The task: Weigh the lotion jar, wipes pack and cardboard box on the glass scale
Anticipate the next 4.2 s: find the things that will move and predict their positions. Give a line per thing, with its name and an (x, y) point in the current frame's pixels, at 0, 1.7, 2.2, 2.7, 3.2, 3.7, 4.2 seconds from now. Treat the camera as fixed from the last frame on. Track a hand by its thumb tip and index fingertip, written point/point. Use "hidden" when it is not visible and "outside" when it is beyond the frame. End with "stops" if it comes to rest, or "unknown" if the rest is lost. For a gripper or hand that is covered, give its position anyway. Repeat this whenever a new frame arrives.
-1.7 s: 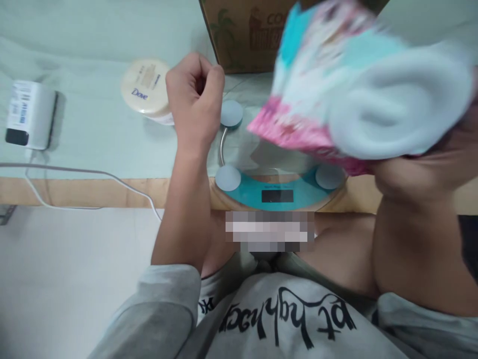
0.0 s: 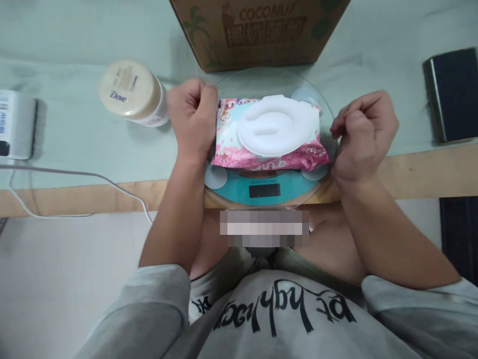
Dove lotion jar: (134, 93) (134, 93) (141, 92) (193, 102) (284, 120) (150, 101) (150, 101)
left hand: (215, 82)/(193, 112) (207, 81)/(194, 109) (136, 89)/(108, 61) unknown
right hand: (347, 118)/(333, 114) (269, 174)/(267, 141) (272, 170)/(268, 147) (308, 139)/(304, 121) (306, 142)/(299, 124) stops

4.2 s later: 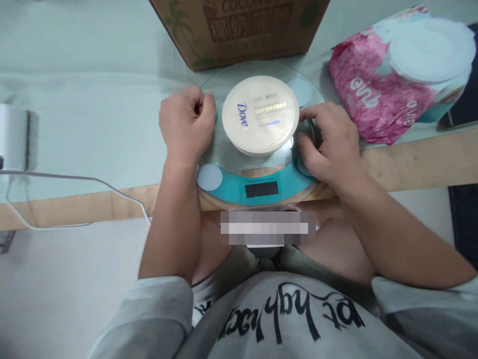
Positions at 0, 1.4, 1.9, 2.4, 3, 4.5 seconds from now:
pink and teal wipes pack with white lid: (402, 75) (402, 75) (398, 75) (336, 84) (266, 134) (262, 132)
left hand: (205, 97)/(193, 117) (166, 64)/(168, 78) (227, 111)/(222, 122) (181, 51)/(188, 94) (233, 98)/(239, 96) (221, 97)/(227, 113)
right hand: (300, 139)/(292, 122) (403, 100)/(441, 59) (377, 101)/(438, 69) (323, 156)/(362, 88) (308, 145)/(299, 89) (306, 145)/(297, 89)

